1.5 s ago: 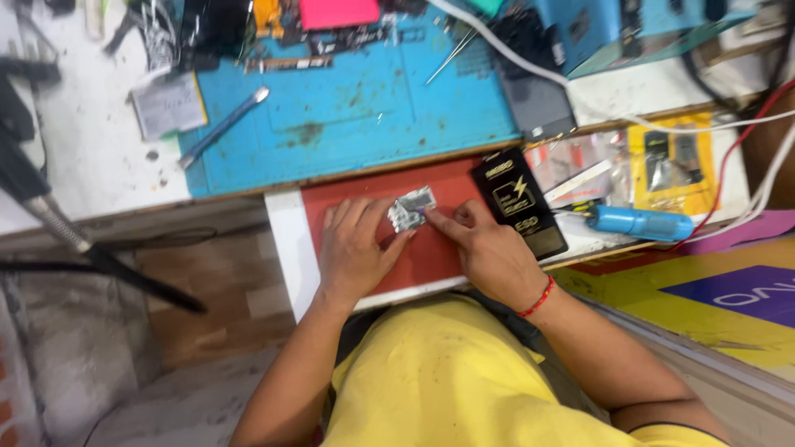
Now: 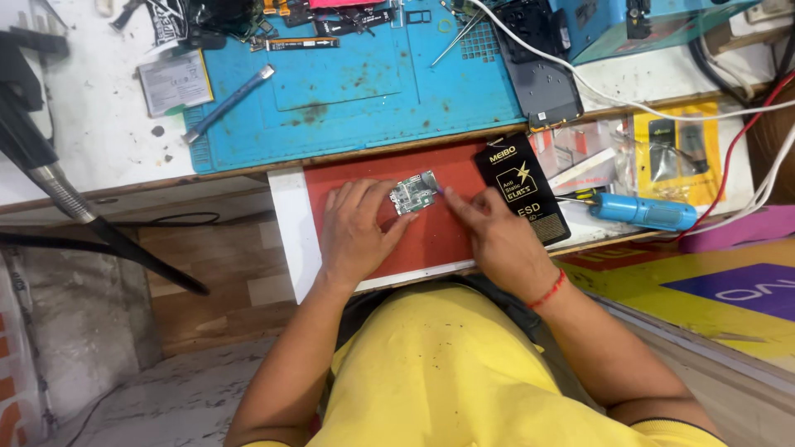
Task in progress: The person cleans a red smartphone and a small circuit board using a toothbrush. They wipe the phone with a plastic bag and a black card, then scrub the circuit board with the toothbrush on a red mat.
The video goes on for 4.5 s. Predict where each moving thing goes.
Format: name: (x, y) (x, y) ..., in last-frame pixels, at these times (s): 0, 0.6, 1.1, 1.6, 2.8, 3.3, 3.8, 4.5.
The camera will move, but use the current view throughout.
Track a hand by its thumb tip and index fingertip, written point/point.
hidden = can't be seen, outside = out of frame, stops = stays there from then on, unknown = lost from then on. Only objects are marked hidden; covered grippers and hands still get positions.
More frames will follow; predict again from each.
purple and teal toothbrush: (442, 191) (440, 197) (420, 186) (417, 205) (417, 213) (419, 209) (428, 207) (505, 202)
right hand: (475, 238)/(443, 201) (469, 216)/(436, 191) (462, 222)/(425, 195) (461, 223)/(426, 199) (464, 231)/(429, 200) (461, 238)/(426, 203) (470, 233)/(439, 201) (676, 50)/(728, 19)

